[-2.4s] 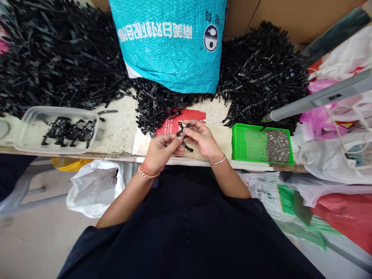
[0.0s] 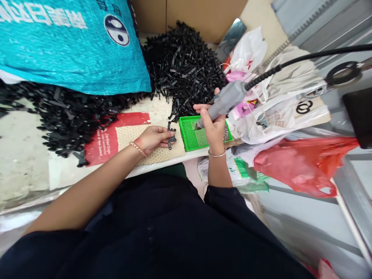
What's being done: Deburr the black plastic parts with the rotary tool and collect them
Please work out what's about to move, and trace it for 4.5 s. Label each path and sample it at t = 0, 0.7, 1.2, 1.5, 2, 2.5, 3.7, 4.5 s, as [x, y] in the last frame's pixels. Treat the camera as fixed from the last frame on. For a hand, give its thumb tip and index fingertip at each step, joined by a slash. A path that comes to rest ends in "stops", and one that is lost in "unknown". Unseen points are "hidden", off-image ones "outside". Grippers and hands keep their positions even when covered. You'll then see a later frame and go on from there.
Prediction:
grey corded rotary tool: [224, 102] [220, 108] [218, 107] [218, 108] [208, 104] [204, 103] [196, 103] [222, 107]
right hand: [202, 107]/[205, 100] [205, 107]/[203, 104] [203, 107]/[201, 106] [205, 107]/[207, 106] [198, 99]/[192, 100] [194, 99]/[188, 101] [181, 102]/[180, 108] [208, 105]/[207, 104]

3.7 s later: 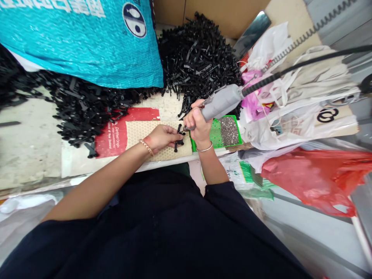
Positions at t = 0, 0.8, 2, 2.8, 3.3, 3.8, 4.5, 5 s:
grey corded rotary tool: [216, 105] [237, 109] [229, 106] [229, 107] [245, 113] [222, 111] [220, 113] [220, 115]
left hand: [189, 139]/[179, 138] [185, 133]/[179, 134] [187, 133]/[180, 135] stops
right hand: [196, 102]/[192, 107] [221, 106]/[220, 105] [213, 105]/[213, 105] [212, 107]/[213, 106] [227, 106]/[221, 104] [204, 106]/[200, 108] [203, 110]/[198, 113] [202, 112]/[197, 113]

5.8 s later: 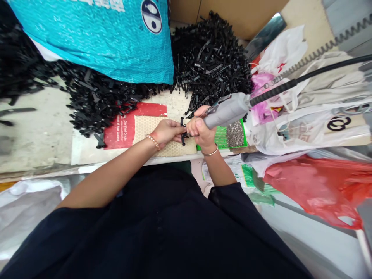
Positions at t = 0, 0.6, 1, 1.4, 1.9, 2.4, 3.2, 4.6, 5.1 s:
grey corded rotary tool: [221, 113] [256, 104] [240, 102] [240, 102] [238, 103] [238, 103] [237, 104] [228, 107] [228, 107]
left hand: [194, 129]/[183, 132] [193, 128]/[187, 130] [189, 135]/[186, 130] stops
right hand: [197, 117]/[195, 115] [239, 98]/[236, 95] [225, 100]/[224, 99] [223, 100]/[222, 99] [221, 101]/[221, 101] [221, 101]/[222, 101] [221, 102]/[221, 103] [211, 99]/[205, 101] [208, 102]/[205, 102]

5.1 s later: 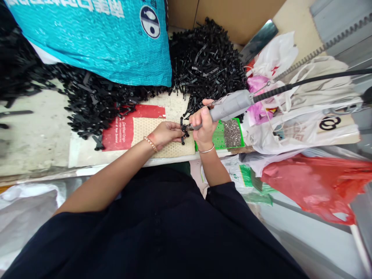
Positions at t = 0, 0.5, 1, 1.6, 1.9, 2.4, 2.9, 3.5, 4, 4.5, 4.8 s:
grey corded rotary tool: [224, 109] [224, 108] [223, 107] [218, 106] [205, 103] [216, 150] [182, 141] [194, 121] [230, 92] stops
black plastic linkage assembly: [184, 130] [184, 130] [184, 130] [184, 132] [185, 132] [124, 124] outside hidden hidden hidden hidden
curved black plastic strip: hidden hidden hidden hidden hidden hidden hidden hidden [8, 101] outside [120, 131]
curved black plastic strip: hidden hidden hidden hidden hidden hidden hidden hidden hidden [187, 114] [185, 95]
left hand: [188, 136]/[185, 131] [189, 137]/[184, 132] [189, 136]/[185, 131] [188, 138]/[184, 133] [187, 137]/[186, 134] [132, 115]/[132, 115] outside outside outside/[1, 105] outside [121, 130]/[129, 129]
right hand: [205, 103]/[202, 104] [204, 101]/[203, 103] [205, 102]/[202, 104] [193, 107]/[193, 108] [193, 106]/[196, 104] [213, 129]/[215, 123] [195, 125]/[195, 115] [195, 127]/[206, 108] [197, 134]/[211, 120] [185, 113]/[184, 115] [181, 97]/[178, 93]

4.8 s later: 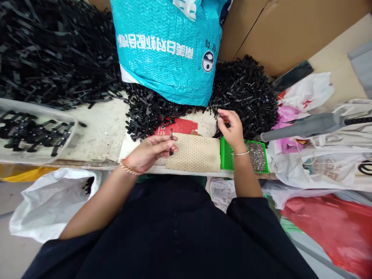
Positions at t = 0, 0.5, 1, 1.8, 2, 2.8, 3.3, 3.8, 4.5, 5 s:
curved black plastic strip: [171, 143] [187, 147] [197, 150] [189, 146] [170, 150] [150, 140] [168, 144] [188, 149] stops
curved black plastic strip: [221, 119] [196, 150] [203, 154] [196, 154] [176, 158] [159, 151] [179, 155] [194, 167] [196, 167] [192, 165]
small black plastic connector: hidden hidden hidden hidden hidden [166, 132] [174, 136] [190, 137] stops
left hand: [177, 144]/[174, 141] [194, 147]/[190, 150] [201, 154]/[199, 152] [196, 148]/[191, 149] [175, 151]/[170, 157] [153, 142]/[155, 151] [175, 150]/[175, 153] [198, 162]/[192, 164] [199, 159]/[193, 162] [196, 158]/[190, 161]
right hand: [218, 119]/[215, 115] [201, 159]/[201, 156] [209, 163]/[207, 161] [208, 158]/[208, 147] [187, 131]/[180, 128] [168, 141]/[170, 135] [176, 147]/[176, 138] [190, 147]/[189, 141] stops

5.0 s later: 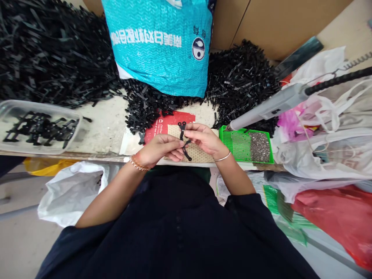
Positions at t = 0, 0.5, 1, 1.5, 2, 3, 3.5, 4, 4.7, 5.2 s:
grey corded rotary tool: [269, 108] [269, 108] [269, 108] [269, 108] [269, 108] [269, 108] [269, 108] [269, 108] [269, 108] [291, 119]
curved black plastic strip: [182, 135] [182, 134] [182, 133] [183, 134] [183, 134] [186, 133] [186, 133] [185, 132] [177, 131] [205, 129]
curved black plastic strip: [186, 152] [184, 152] [184, 150] [185, 152] [184, 152] [186, 148] [188, 148] [188, 148] [188, 144] [207, 144]
small black plastic connector: [182, 126] [183, 125] [183, 124] [185, 125] [184, 126] [189, 129] [189, 130] [187, 128] [183, 132] [209, 136]
left hand: [189, 144]/[184, 149] [188, 144]/[184, 145] [189, 145]/[186, 144] [189, 146]/[186, 144] [189, 145]/[182, 146] [192, 140]/[184, 144] [191, 140]/[183, 145] [191, 139]/[183, 143] [189, 136]/[182, 138] [214, 133]/[206, 134]
right hand: [183, 133]/[183, 130] [183, 133]/[184, 132] [184, 131]/[183, 130] [184, 131]/[184, 130] [184, 132]/[186, 132] [187, 136]/[185, 125] [187, 134]/[186, 125] [188, 132]/[185, 124] [185, 137]/[186, 136] [259, 122]/[279, 107]

